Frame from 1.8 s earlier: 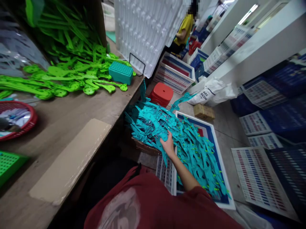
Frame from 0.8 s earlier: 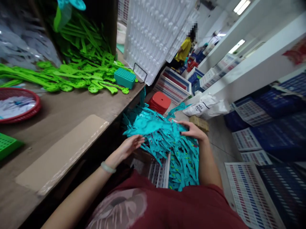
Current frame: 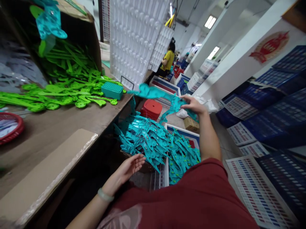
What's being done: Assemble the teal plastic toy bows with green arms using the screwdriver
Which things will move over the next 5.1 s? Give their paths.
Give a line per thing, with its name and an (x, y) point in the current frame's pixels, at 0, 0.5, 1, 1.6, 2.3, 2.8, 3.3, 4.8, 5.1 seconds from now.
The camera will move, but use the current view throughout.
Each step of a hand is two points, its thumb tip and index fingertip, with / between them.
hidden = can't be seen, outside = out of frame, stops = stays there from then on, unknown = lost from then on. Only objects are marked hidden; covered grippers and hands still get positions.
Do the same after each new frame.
teal plastic bow body: (166, 97) (122, 156) (12, 197) outside outside outside outside (21, 182) (21, 182)
left hand: (140, 156)/(143, 156) (95, 120)/(112, 118) unknown
right hand: (179, 108)/(176, 100) (140, 146)/(125, 140) (41, 170)/(20, 171) outside unknown

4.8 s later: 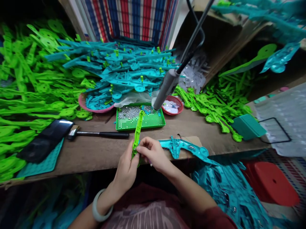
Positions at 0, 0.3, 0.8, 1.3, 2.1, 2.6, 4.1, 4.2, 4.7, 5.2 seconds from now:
teal plastic bow body: (174, 146) (174, 146) (174, 146) (174, 146) (169, 148) (164, 150) (163, 138) (163, 138) (157, 148) (160, 153)
green plastic bow arm: (137, 137) (139, 138) (136, 140) (100, 157) (101, 144) (102, 150) (130, 138) (132, 141) (125, 145) (136, 147)
black-handled mallet: (98, 134) (98, 134) (98, 134) (92, 134) (97, 121) stops
left hand: (137, 152)/(137, 138) (138, 152)/(137, 138) (135, 152)/(136, 142) (102, 165)/(106, 164) (104, 146)/(106, 148) (107, 150)/(110, 149) (134, 141)/(133, 143) (136, 143)/(135, 144) (125, 149)/(129, 150) (135, 153)/(139, 146)
right hand: (135, 147)/(140, 148) (140, 148)/(144, 151) (138, 150)/(141, 154) (104, 134)/(107, 135) (184, 159)/(183, 144) (182, 156)/(182, 149) (206, 108)/(205, 109) (187, 118)/(183, 116) (154, 150)/(152, 140) (148, 140)/(148, 140)

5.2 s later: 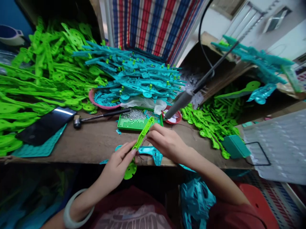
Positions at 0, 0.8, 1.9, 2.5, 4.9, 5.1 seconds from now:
green plastic bow arm: (138, 144) (141, 155) (141, 146) (140, 148) (123, 172) (127, 168)
left hand: (136, 149)/(139, 144) (147, 153)/(150, 150) (141, 155)/(142, 144) (138, 157)/(141, 147) (125, 187)/(129, 174) (127, 173)/(135, 163)
right hand: (150, 139)/(149, 140) (150, 147)/(147, 148) (145, 149)/(145, 151) (144, 153)/(143, 152) (123, 175)/(125, 172) (131, 165)/(131, 165)

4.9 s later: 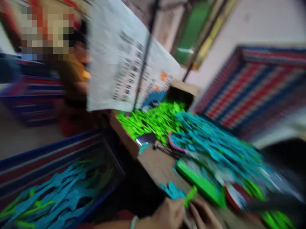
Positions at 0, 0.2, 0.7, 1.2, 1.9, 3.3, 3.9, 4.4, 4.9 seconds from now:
teal plastic bow body: (176, 193) (176, 193) (176, 193) (176, 193) (220, 218) stops
green plastic bow arm: (188, 198) (184, 201) (188, 203) (193, 198) (173, 166) (174, 167) (173, 167) (172, 169) (172, 170)
left hand: (191, 210)/(191, 205) (185, 205)/(189, 205) (185, 208)/(191, 202) (190, 206)/(190, 211) (178, 175)/(172, 176) (171, 180)/(176, 179) (175, 179)/(173, 180) (173, 180)/(172, 184) (178, 191)/(175, 189)
right hand: (189, 200)/(186, 201) (191, 201)/(188, 202) (193, 205)/(192, 205) (201, 196)/(197, 196) (189, 198)/(191, 188) (176, 186)/(173, 186) (177, 186)/(175, 187) (182, 191)/(179, 192) (187, 198)/(183, 198)

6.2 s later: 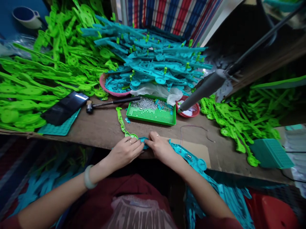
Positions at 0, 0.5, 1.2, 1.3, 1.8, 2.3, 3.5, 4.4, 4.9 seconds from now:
teal plastic bow body: (172, 148) (178, 150) (178, 149) (178, 150) (179, 149) (178, 149) (177, 149) (168, 151) (180, 150)
green plastic bow arm: (124, 130) (127, 129) (127, 129) (128, 129) (130, 127) (130, 125) (130, 124) (140, 121) (140, 121)
left hand: (142, 150)/(143, 145) (146, 149)/(146, 149) (148, 147)/(148, 146) (148, 147)/(149, 146) (149, 147)/(150, 146) (148, 146)/(150, 144) (148, 147)/(150, 146) (141, 144)/(152, 144) (160, 136)/(163, 133)
right hand: (148, 144)/(146, 144) (155, 142)/(153, 144) (157, 145)/(156, 146) (158, 144)/(156, 145) (159, 145)/(154, 143) (158, 143)/(155, 144) (157, 142)/(155, 144) (182, 133)/(177, 131) (218, 80)/(221, 80)

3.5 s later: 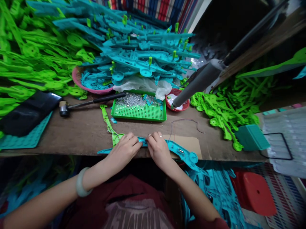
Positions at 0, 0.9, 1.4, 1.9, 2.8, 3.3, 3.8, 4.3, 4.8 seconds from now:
teal plastic bow body: (168, 146) (160, 148) (172, 146) stops
green plastic bow arm: (110, 128) (123, 123) (123, 123) (123, 123) (118, 130) (124, 126) (120, 128) (115, 128) (113, 128)
left hand: (139, 148)/(141, 146) (131, 145)/(143, 143) (151, 134)/(154, 129) (152, 171)/(161, 158) (119, 137)/(119, 139) (120, 136)/(117, 139) (119, 136)/(117, 136) (118, 137)/(117, 136) (117, 138)/(117, 137)
right hand: (148, 140)/(146, 144) (173, 129)/(168, 127) (206, 70)/(209, 70) unknown

